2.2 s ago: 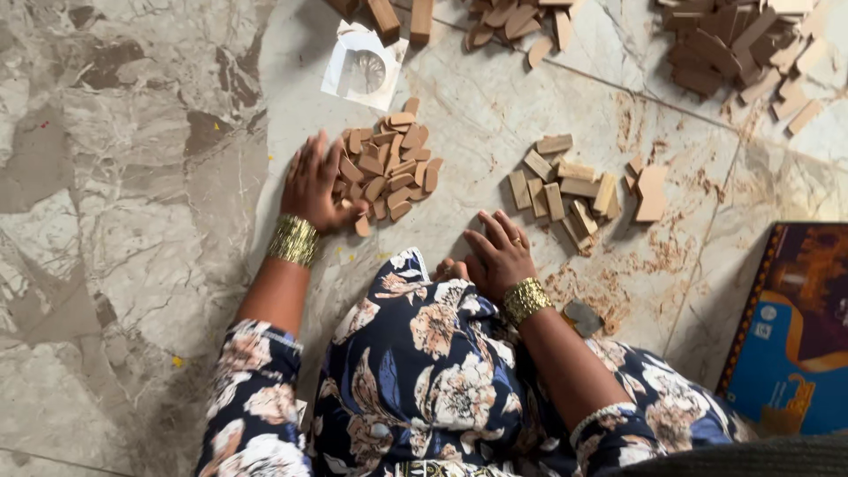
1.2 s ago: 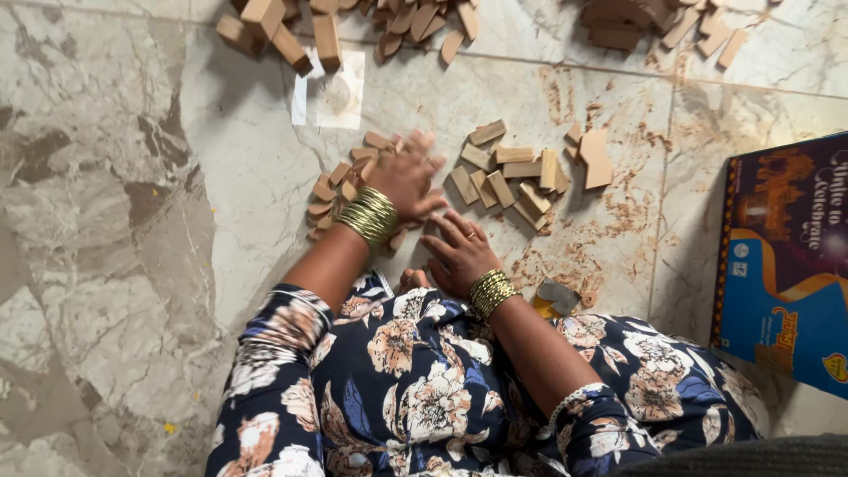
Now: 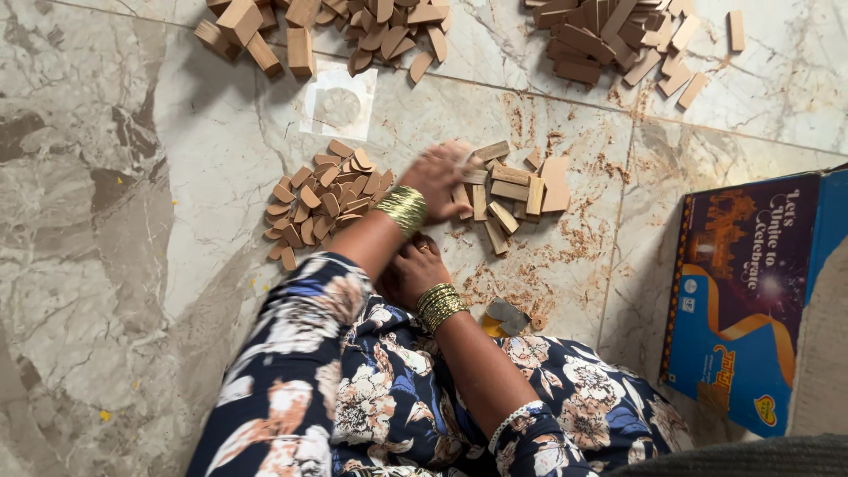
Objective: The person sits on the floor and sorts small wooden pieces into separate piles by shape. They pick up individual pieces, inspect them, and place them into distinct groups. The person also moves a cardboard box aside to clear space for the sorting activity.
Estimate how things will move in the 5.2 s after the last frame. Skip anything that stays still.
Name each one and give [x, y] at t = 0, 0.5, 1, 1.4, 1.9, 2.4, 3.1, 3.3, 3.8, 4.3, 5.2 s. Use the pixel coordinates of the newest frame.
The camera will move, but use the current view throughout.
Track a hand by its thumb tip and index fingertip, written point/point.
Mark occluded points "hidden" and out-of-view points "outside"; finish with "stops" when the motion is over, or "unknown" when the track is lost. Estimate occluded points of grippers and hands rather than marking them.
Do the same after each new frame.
bunch of thick brown wooden blocks: [258, 29] [258, 29] [258, 29] [260, 39] [262, 49] [271, 87] [259, 95] [255, 97] [254, 102] [258, 91] [258, 91]
left hand: [473, 209]/[476, 156] [389, 179]/[384, 172] [326, 118]/[313, 103] unknown
right hand: [387, 279]/[391, 260] [392, 269]/[388, 244] [401, 275]/[397, 250] [397, 297]/[395, 271] [381, 290]/[379, 265] [383, 289]/[381, 262] [391, 293]/[388, 267] [385, 285]/[384, 258] [374, 268]/[377, 242] [419, 266]/[415, 243] [532, 306]/[540, 277]

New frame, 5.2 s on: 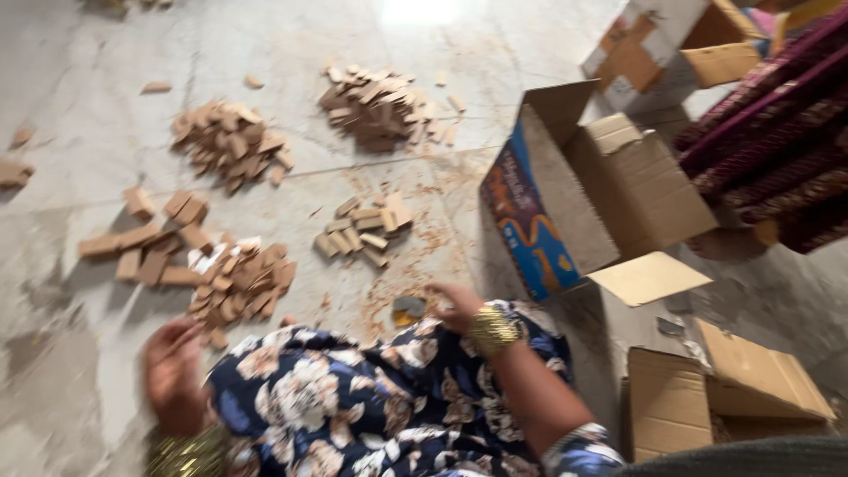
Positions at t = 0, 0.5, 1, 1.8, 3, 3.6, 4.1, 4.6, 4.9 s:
pale rectangular wooden block: [326, 245] hidden hidden [337, 253] [326, 269] stops
left hand: [192, 350]/[197, 334] [349, 272]/[322, 237] [361, 278]/[346, 242] [350, 267]/[343, 237] [237, 306]/[194, 273] [244, 295]/[194, 267] [255, 304]/[210, 272] [251, 306]/[217, 274] [248, 306]/[219, 276]
right hand: [431, 310]/[427, 287] [384, 312]/[382, 288] [371, 334]/[365, 309] [390, 321]/[383, 300] [392, 316]/[386, 296] [398, 322]/[391, 302] [394, 326]/[387, 305] [388, 327]/[383, 306] [386, 330]/[380, 307]

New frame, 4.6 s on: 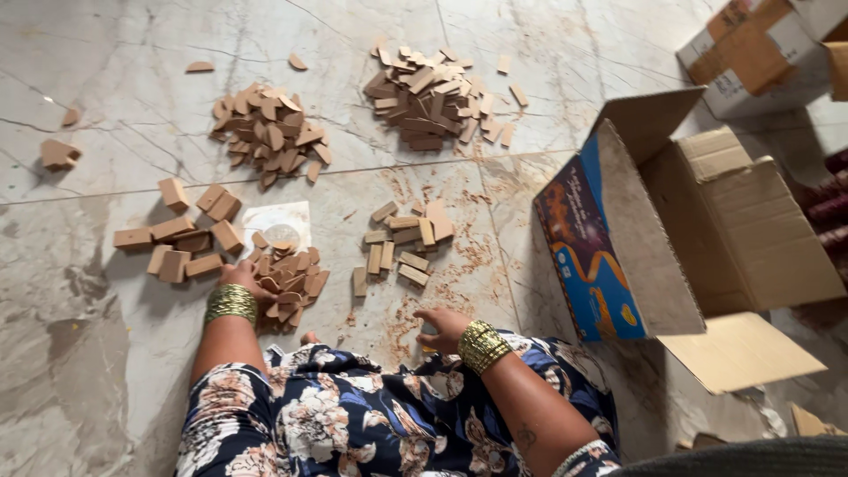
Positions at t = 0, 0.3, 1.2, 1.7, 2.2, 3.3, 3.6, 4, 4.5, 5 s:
grey and yellow sandpaper piece: [429, 337] [429, 337] [429, 337] [429, 337] [429, 337] [408, 283] [404, 299] [393, 320] [398, 319] hidden
pale rectangular wooden block: [412, 274] [412, 274] [412, 274] [412, 274] [410, 282] [379, 286] [391, 294] [384, 306] hidden hidden
pile of small rounded wooden pieces: [286, 282] [286, 281] [283, 286] [258, 294] stops
left hand: [283, 300]/[253, 262] [280, 299]/[255, 265] [318, 251]/[304, 239] [333, 263]/[338, 277] [372, 263]/[368, 266] [381, 275]/[387, 263] [394, 284]/[403, 271] [400, 299]/[402, 276] [400, 294]/[409, 276] [403, 288]/[417, 279]
right hand: [418, 338]/[415, 313] [415, 342]/[412, 315] [425, 335]/[422, 308] [430, 289]/[427, 276] [418, 289]/[422, 275] [411, 274]/[411, 255] [396, 273]/[390, 263] [384, 301]/[380, 272] [407, 328]/[383, 300] [409, 319]/[393, 302]

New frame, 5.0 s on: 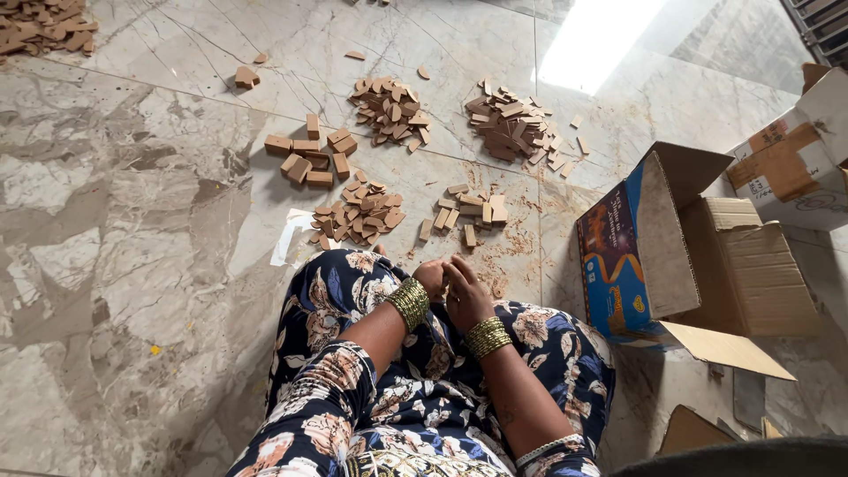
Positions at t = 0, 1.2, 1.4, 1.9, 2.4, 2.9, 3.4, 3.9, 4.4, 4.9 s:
grey and yellow sandpaper piece: hidden [487, 281] [464, 280] [504, 286] [468, 290] [462, 286] [455, 290] stops
pale rectangular wooden block: hidden [466, 272] [456, 262] [470, 265] [449, 247] [439, 248] [454, 284] hidden hidden hidden
left hand: [454, 261]/[466, 260] [456, 263]/[468, 263] [458, 262]/[462, 261] [464, 257]/[481, 258] [444, 239]/[452, 240] [439, 242]/[442, 243] [453, 275]/[458, 283] [462, 259]/[478, 278] [444, 246]/[453, 272] [444, 249]/[457, 275]
right hand: [455, 281]/[446, 264] [485, 273]/[487, 245] [467, 282]/[469, 253] [497, 284]/[510, 252] [461, 301]/[470, 269] [468, 289]/[459, 269] [466, 283]/[456, 262] [456, 289]/[453, 261] stops

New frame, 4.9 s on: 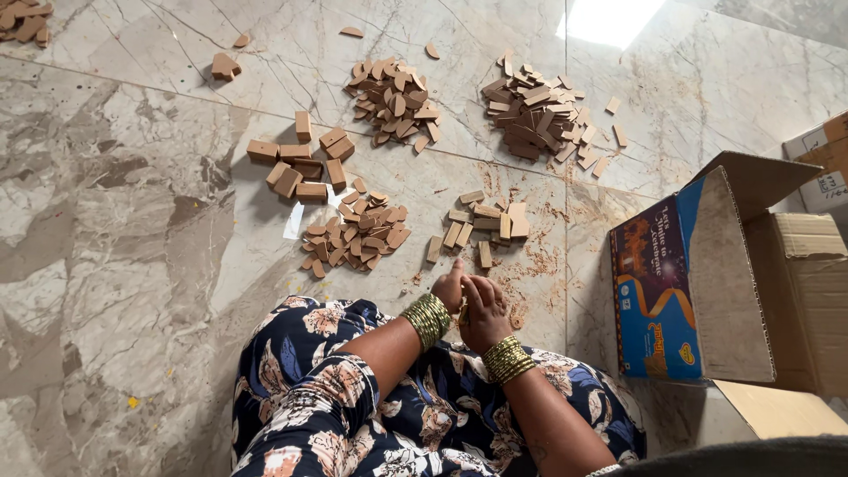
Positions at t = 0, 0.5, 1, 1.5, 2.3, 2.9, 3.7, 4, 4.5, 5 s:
left hand: [456, 256]/[470, 283] [456, 259]/[470, 284] [449, 259]/[464, 283] [449, 258]/[467, 284] [458, 259]/[482, 287] [460, 261]/[483, 289] [453, 263]/[471, 285] [460, 266]/[487, 289] stops
right hand: [474, 302]/[469, 274] [474, 304]/[465, 275] [470, 306]/[470, 275] [469, 305]/[466, 281] [484, 303]/[486, 270] [484, 306]/[484, 273] [477, 302]/[471, 273] [466, 314]/[468, 280] [474, 310]/[474, 278] [479, 310]/[483, 276]

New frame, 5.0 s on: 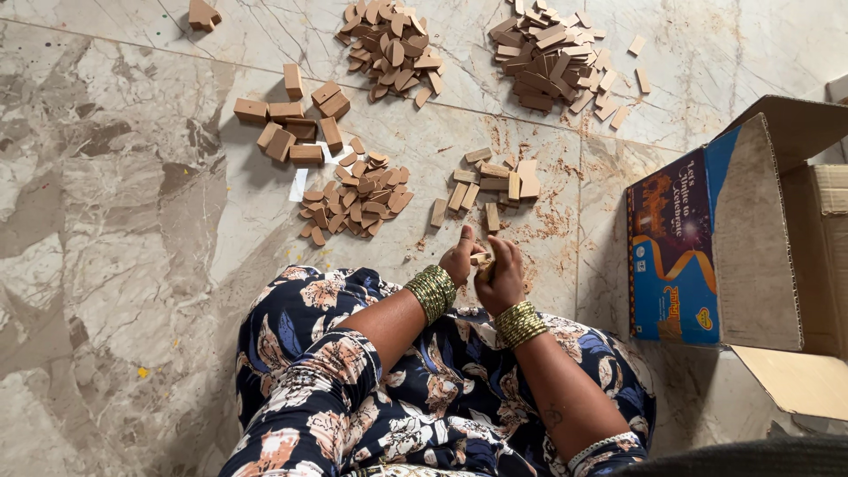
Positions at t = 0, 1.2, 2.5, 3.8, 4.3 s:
grey and yellow sandpaper piece: [486, 268] [492, 261] [489, 269] [484, 264] [467, 279]
pale rectangular wooden block: [480, 258] [466, 242] [468, 250] [466, 250] hidden
left hand: [466, 221]/[490, 254] [458, 212]/[474, 228] [453, 218]/[467, 230] [452, 218]/[469, 231] [459, 227]/[476, 248]
right hand: [486, 272]/[490, 237] [497, 263]/[492, 230] [487, 264]/[485, 246] [482, 274]/[492, 232] [468, 283]/[466, 247]

